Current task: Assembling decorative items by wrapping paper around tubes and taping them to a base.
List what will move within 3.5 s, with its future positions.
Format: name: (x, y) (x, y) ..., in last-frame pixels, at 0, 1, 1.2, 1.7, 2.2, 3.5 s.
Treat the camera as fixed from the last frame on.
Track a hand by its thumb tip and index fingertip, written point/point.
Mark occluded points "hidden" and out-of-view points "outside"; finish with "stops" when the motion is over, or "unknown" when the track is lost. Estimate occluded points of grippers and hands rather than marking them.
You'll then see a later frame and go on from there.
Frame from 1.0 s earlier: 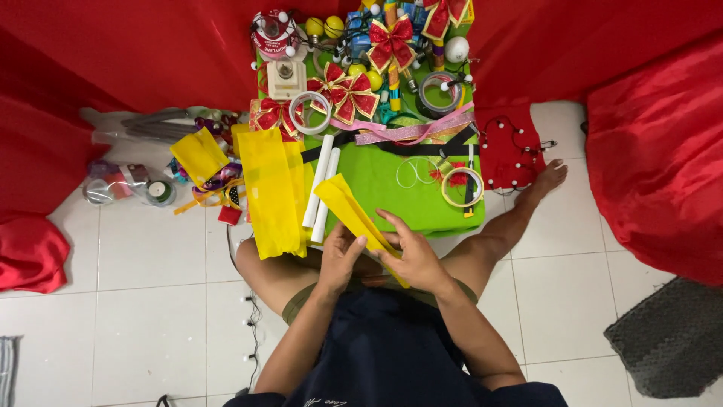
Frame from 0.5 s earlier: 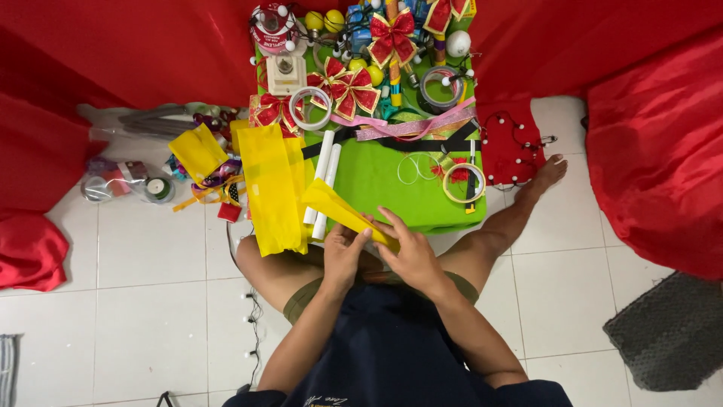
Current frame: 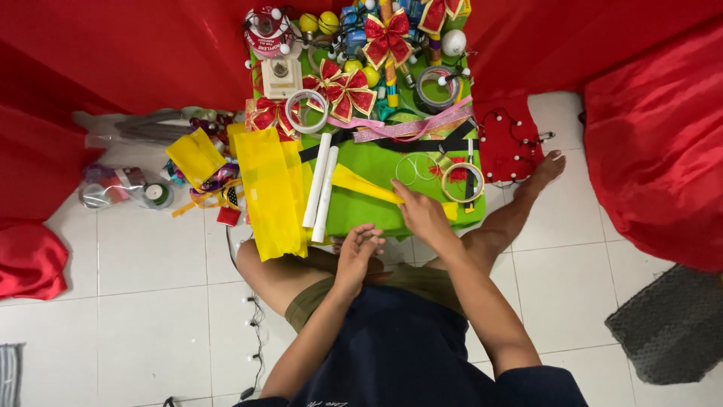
white tape roll: (306, 111) (306, 111) (306, 111) (306, 111) (305, 107) (371, 258)
left hand: (375, 239)/(374, 226) (373, 242)/(373, 233) (375, 242)/(376, 234) (332, 220)/(332, 209) (311, 129)/(316, 117) (361, 270)/(364, 251)
right hand: (402, 208)/(392, 182) (475, 181)/(482, 172) (475, 182)/(492, 177) (434, 202)/(439, 194) (398, 244)/(393, 238) (379, 271)/(378, 246)

